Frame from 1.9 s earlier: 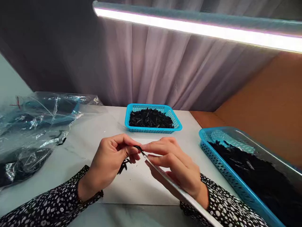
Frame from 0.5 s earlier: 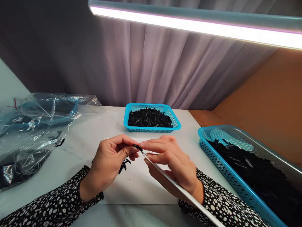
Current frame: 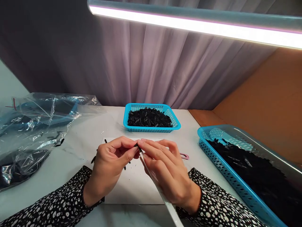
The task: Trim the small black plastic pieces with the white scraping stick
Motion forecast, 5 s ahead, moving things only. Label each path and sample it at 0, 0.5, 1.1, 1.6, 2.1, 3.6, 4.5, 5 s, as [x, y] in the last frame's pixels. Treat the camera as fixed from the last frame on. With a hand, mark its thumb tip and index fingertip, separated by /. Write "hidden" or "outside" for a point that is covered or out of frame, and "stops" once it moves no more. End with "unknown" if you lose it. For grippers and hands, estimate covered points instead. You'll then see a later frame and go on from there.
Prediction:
white scraping stick: [163, 194] [160, 195] [180, 175] [172, 158] [244, 161] [163, 172] [169, 178] [164, 174]
small black plastic piece: [137, 146] [136, 145] [141, 149] [163, 134] hidden hidden hidden hidden
left hand: [139, 147]/[140, 149] [142, 145]/[140, 150] [142, 148]/[143, 146] [136, 142]/[140, 135] [123, 172]/[130, 158] [131, 150]/[125, 152] [148, 145]/[141, 155] [146, 144]/[140, 154]
right hand: [147, 161]/[140, 164] [147, 159]/[140, 164] [159, 131]/[150, 133] [163, 136]/[164, 138] [237, 146]/[237, 149] [152, 155]/[149, 146] [152, 147]/[150, 152] [149, 150]/[148, 149]

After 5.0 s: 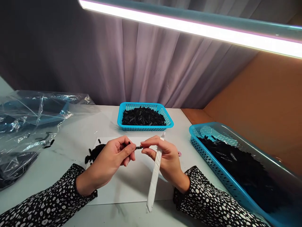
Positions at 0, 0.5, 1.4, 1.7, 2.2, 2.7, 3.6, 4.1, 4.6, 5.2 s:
white scraping stick: [156, 172] [186, 176] [166, 182] [173, 182] [172, 182] [166, 169] [167, 170] [173, 173] [155, 178] [159, 174]
small black plastic piece: [139, 148] [139, 148] [143, 149] [145, 147] [145, 149] hidden hidden hidden hidden hidden
small black plastic piece: hidden hidden [130, 144] [134, 145] [136, 146] [135, 147] [143, 144] hidden hidden hidden
small black plastic piece: hidden hidden hidden hidden hidden hidden [132, 146] [136, 150] [137, 151] [141, 145]
left hand: [139, 143]/[133, 153] [138, 144]/[131, 154] [138, 145]/[140, 145] [139, 146]/[136, 145] [139, 146]/[137, 146] [135, 146]/[137, 142] [139, 147]/[138, 144] [139, 151]/[133, 150] [139, 150]/[133, 149] [133, 143]/[136, 139]
right hand: [141, 148]/[141, 147] [155, 139]/[153, 157] [146, 148]/[144, 148] [149, 145]/[145, 145] [148, 147]/[145, 147] [144, 143]/[141, 141] [147, 141]/[146, 148] [142, 146]/[139, 147] [138, 151]/[135, 149] [143, 145]/[142, 145]

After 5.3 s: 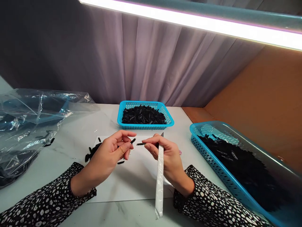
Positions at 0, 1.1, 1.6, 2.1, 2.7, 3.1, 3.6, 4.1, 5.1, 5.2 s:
white scraping stick: [160, 173] [159, 178] [169, 174] [169, 176] [166, 181] [174, 176] [178, 179] [174, 183] [176, 184] [171, 185]
small black plastic piece: [133, 141] [137, 148] [142, 143] [141, 143] hidden hidden hidden hidden hidden hidden
small black plastic piece: hidden hidden hidden [132, 145] [136, 149] [140, 143] [140, 145] [139, 150] stops
left hand: [133, 141]/[136, 136] [134, 147]/[134, 144] [130, 147]/[134, 141] [133, 142]/[134, 138] [136, 148]/[134, 140] [126, 140]/[131, 133] [137, 146]/[135, 147] [141, 149]/[134, 154] [142, 149]/[133, 153] [141, 148]/[134, 150]
right hand: [143, 143]/[142, 144] [139, 149]/[136, 148] [146, 140]/[146, 149] [145, 141]/[146, 149] [138, 150]/[135, 147] [143, 142]/[140, 142] [143, 144]/[140, 143] [140, 150]/[138, 148] [141, 149]/[140, 151] [141, 151]/[140, 151]

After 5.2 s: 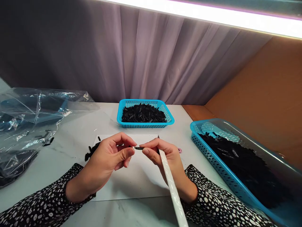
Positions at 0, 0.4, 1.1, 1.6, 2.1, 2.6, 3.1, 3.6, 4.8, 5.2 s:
white scraping stick: [171, 184] [167, 184] [197, 151] [167, 186] [152, 172] [154, 180] [156, 180] [163, 179] [161, 170] [160, 177]
small black plastic piece: [139, 148] [139, 149] [185, 125] hidden hidden hidden hidden hidden hidden hidden
small black plastic piece: hidden hidden [133, 140] [132, 146] [133, 143] [133, 146] [134, 147] [136, 142] hidden hidden
left hand: [141, 147]/[134, 149] [139, 146]/[134, 149] [136, 141]/[133, 139] [129, 143]/[123, 143] [128, 142]/[124, 143] [131, 147]/[128, 142] [130, 148]/[129, 143] [123, 144]/[126, 147] [127, 142]/[129, 146] [127, 143]/[129, 135]
right hand: [141, 149]/[140, 150] [141, 149]/[139, 150] [189, 127]/[186, 128] [145, 147]/[143, 141] [135, 145]/[132, 139] [136, 147]/[133, 145] [136, 148]/[134, 145] [138, 144]/[136, 147] [134, 143]/[136, 143] [136, 146]/[133, 144]

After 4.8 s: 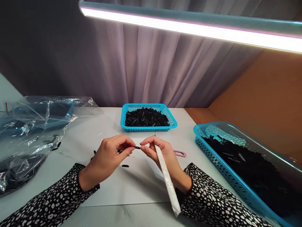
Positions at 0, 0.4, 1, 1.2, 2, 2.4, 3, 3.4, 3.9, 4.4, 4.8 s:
white scraping stick: [166, 174] [166, 180] [176, 182] [185, 180] [191, 173] [185, 187] [173, 188] [189, 185] [197, 154] [175, 184] [181, 186]
small black plastic piece: [137, 148] [138, 148] [142, 145] [143, 144] [144, 145] hidden hidden hidden hidden hidden hidden
small black plastic piece: hidden hidden hidden hidden [137, 143] [140, 154] [140, 157] [141, 154] hidden hidden hidden
left hand: [132, 146]/[134, 149] [133, 147]/[134, 140] [131, 158]/[131, 158] [121, 165]/[124, 168] [133, 145]/[135, 150] [139, 151]/[135, 164] [139, 151]/[137, 165] [137, 148]/[141, 162] [138, 151]/[144, 155] [139, 144]/[142, 149] [128, 147]/[131, 146]
right hand: [139, 146]/[141, 147] [140, 150]/[138, 148] [145, 143]/[144, 149] [148, 140]/[151, 150] [149, 140]/[154, 152] [143, 149]/[148, 160] [142, 151]/[146, 162] [145, 148]/[150, 159] [158, 139]/[160, 149] [140, 148]/[137, 150] [141, 148]/[143, 156]

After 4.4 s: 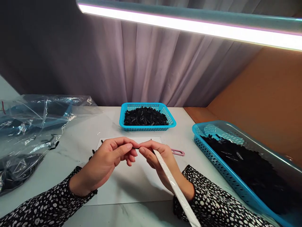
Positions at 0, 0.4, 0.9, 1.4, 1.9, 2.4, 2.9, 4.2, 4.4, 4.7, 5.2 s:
white scraping stick: [173, 183] [179, 185] [180, 184] [185, 180] [196, 158] [170, 183] [165, 184] [163, 185] [167, 186] [169, 185] [173, 185]
small black plastic piece: hidden hidden hidden [132, 143] [135, 146] [136, 150] [139, 151] hidden hidden hidden hidden
left hand: [136, 144]/[140, 148] [127, 147]/[129, 145] [126, 147]/[126, 150] [133, 140]/[132, 142] [132, 143]/[129, 141] [132, 146]/[129, 146] [135, 149]/[132, 149] [137, 155]/[131, 152] [131, 144]/[130, 147] [129, 147]/[130, 148] [128, 142]/[128, 146]
right hand: [138, 148]/[135, 149] [139, 148]/[141, 155] [138, 150]/[136, 151] [140, 147]/[137, 146] [154, 136]/[156, 152] [139, 151]/[137, 148] [143, 146]/[145, 156] [137, 155]/[133, 149] [139, 150]/[136, 148] [139, 150]/[135, 148] [141, 148]/[141, 155]

